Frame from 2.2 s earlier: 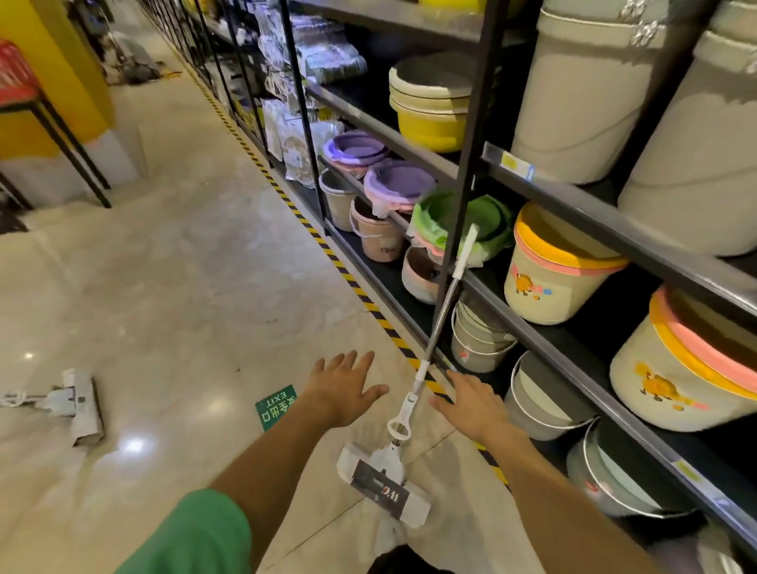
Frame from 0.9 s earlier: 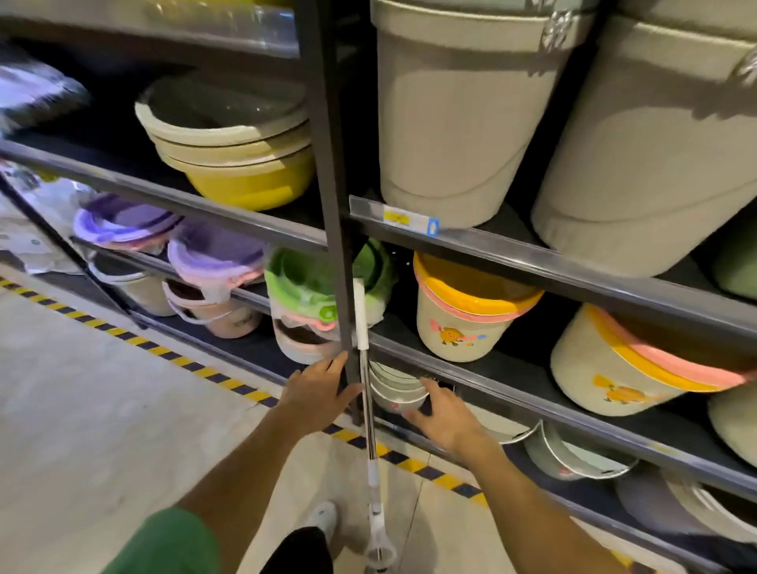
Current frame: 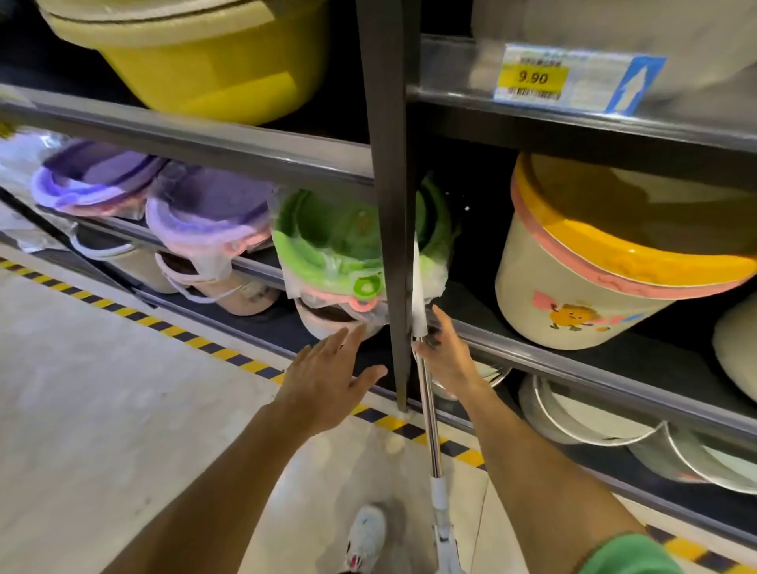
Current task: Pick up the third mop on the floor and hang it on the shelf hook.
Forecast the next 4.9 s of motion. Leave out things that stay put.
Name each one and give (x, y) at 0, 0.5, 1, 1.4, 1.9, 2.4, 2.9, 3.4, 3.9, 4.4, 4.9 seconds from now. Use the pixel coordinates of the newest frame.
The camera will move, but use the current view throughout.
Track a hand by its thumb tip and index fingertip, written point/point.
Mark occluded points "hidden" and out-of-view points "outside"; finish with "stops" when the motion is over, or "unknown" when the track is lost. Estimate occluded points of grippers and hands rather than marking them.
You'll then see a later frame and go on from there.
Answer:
white sponge mop with metal pole: (434, 456) (435, 464) (443, 501) outside outside outside hidden hidden hidden hidden hidden
left hand: (384, 363)/(363, 319) (397, 352)/(376, 308) (416, 362)/(394, 309) (477, 456)/(436, 342) unknown
right hand: (412, 345)/(432, 307) (418, 337)/(428, 306) (431, 387)/(444, 344) (484, 528)/(487, 476) outside unknown

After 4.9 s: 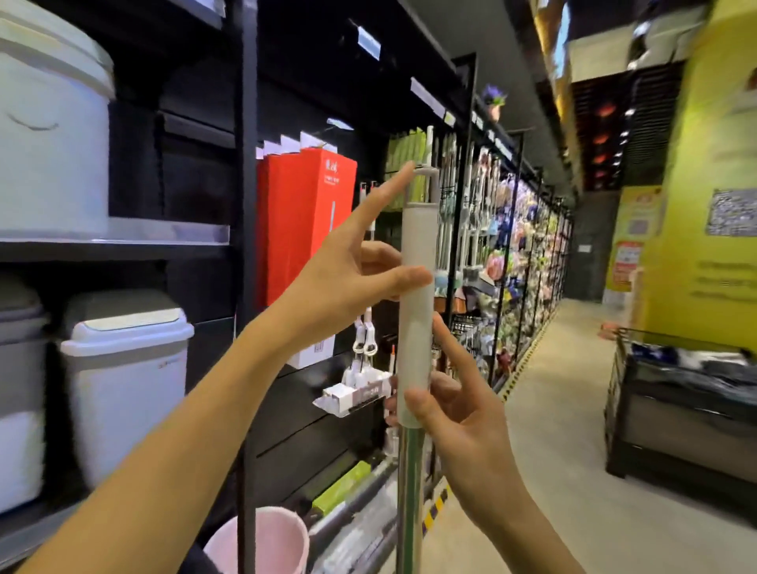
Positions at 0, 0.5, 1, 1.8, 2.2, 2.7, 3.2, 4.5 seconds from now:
white sponge mop with metal pole: (409, 533) (433, 425) (458, 369) (447, 333) (433, 314) (418, 295) (411, 269) (388, 257)
left hand: (431, 274)/(409, 163) (448, 253)/(434, 188) (471, 250)/(462, 207) (453, 244)/(444, 216) (438, 236)/(430, 211) (428, 228)/(423, 206) (424, 209)/(421, 189) (405, 194)/(401, 175)
right hand: (406, 386)/(429, 315) (437, 320)/(454, 276) (459, 298)/(474, 266) (444, 291)/(454, 257) (430, 276)/(439, 247) (421, 264)/(427, 237) (421, 242)/(425, 217) (401, 225)/(405, 202)

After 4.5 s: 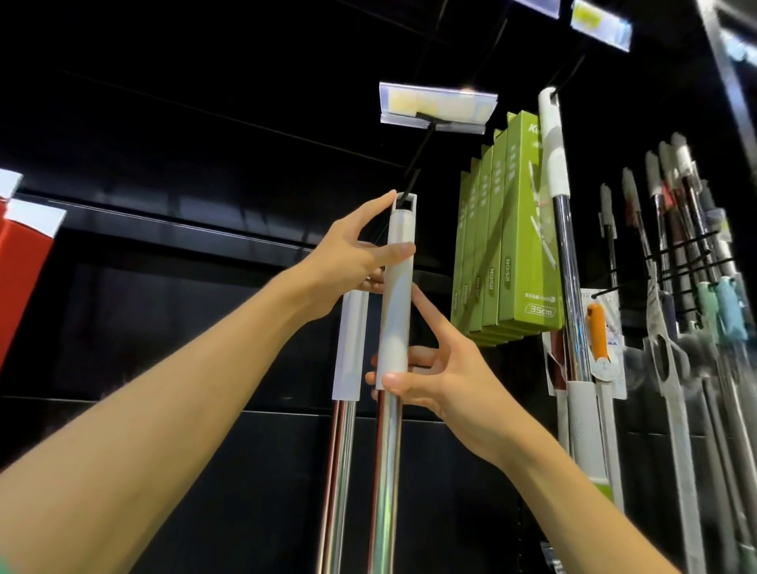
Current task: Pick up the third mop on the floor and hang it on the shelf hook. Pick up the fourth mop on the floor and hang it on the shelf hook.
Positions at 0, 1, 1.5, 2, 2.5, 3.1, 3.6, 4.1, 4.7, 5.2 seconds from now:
white sponge mop with metal pole: (383, 521) (351, 554) (337, 567) outside outside outside hidden hidden hidden hidden
left hand: (410, 252)/(393, 193) (378, 286)/(365, 231) (371, 301)/(357, 249) (361, 349)/(349, 295) outside unknown
right hand: (380, 380)/(413, 280) (349, 392)/(381, 309) (342, 395)/(372, 315) (360, 414)/(372, 345) outside unknown

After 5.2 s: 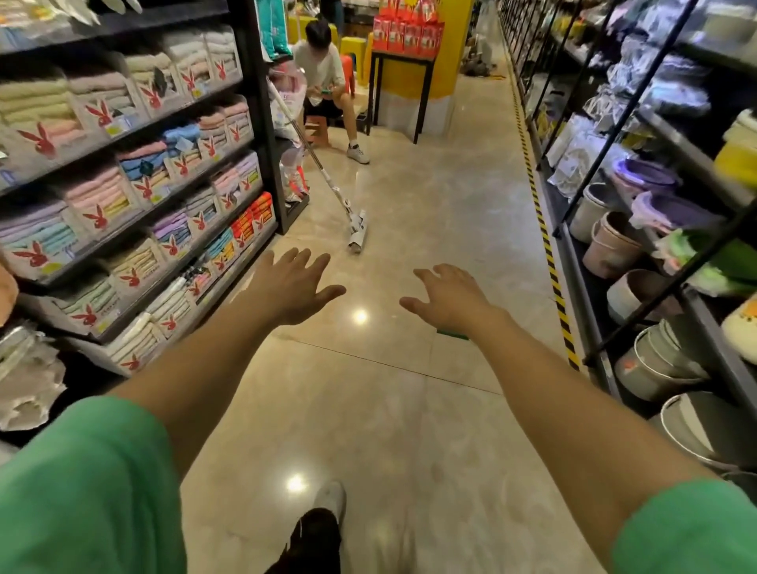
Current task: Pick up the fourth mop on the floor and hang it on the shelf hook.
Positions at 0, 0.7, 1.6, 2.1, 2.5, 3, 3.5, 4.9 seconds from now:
left hand: (344, 287)/(326, 249) (342, 199)/(332, 184) (369, 141)/(358, 135) (356, 117)/(345, 114) (336, 104)/(325, 104) (314, 97)/(298, 97) (305, 89)/(289, 92) (298, 89)/(281, 79)
right hand: (402, 297)/(419, 268) (389, 214)/(404, 202) (405, 150)/(412, 147) (386, 122)/(391, 120) (365, 113)/(368, 111) (340, 102)/(336, 101) (319, 94)/(312, 95) (305, 110)/(297, 108)

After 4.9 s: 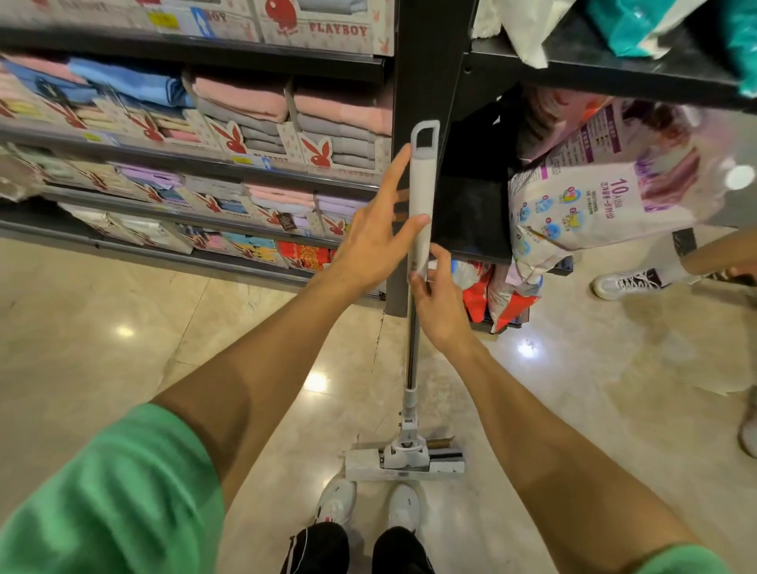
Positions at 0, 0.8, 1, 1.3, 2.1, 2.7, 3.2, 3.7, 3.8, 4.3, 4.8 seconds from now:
white sponge mop with metal pole: (412, 367) (307, 392) (178, 398) outside outside outside hidden hidden hidden hidden hidden
left hand: (423, 218)/(399, 148) (102, 212)/outside unknown
right hand: (415, 272)/(426, 245) (224, 317)/(206, 236) outside unknown

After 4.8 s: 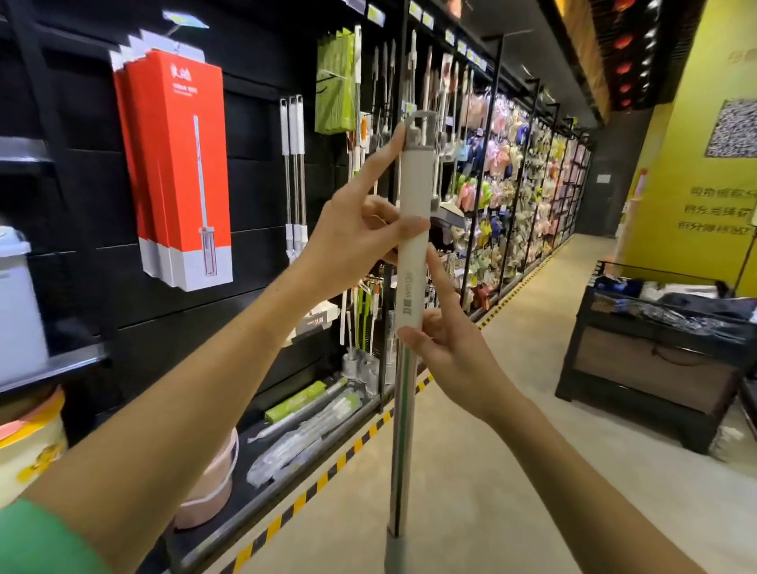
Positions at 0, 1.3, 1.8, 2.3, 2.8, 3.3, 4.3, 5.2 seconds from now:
white sponge mop with metal pole: (400, 497) (396, 263) (393, 240) (366, 218) (351, 203) (338, 185) (321, 185) (323, 204)
left hand: (423, 222)/(395, 131) (390, 170)/(379, 134) (383, 159)/(372, 127) (360, 145)/(352, 116) (347, 132)/(341, 104) (336, 114)/(330, 86) (317, 121)/(309, 95) (312, 169)/(306, 154)
right hand: (399, 323)/(436, 240) (382, 212)/(395, 176) (375, 201)/(386, 166) (356, 183)/(363, 151) (342, 167)/(348, 137) (331, 149)/(337, 120) (313, 153)/(318, 125) (313, 171)/(313, 153)

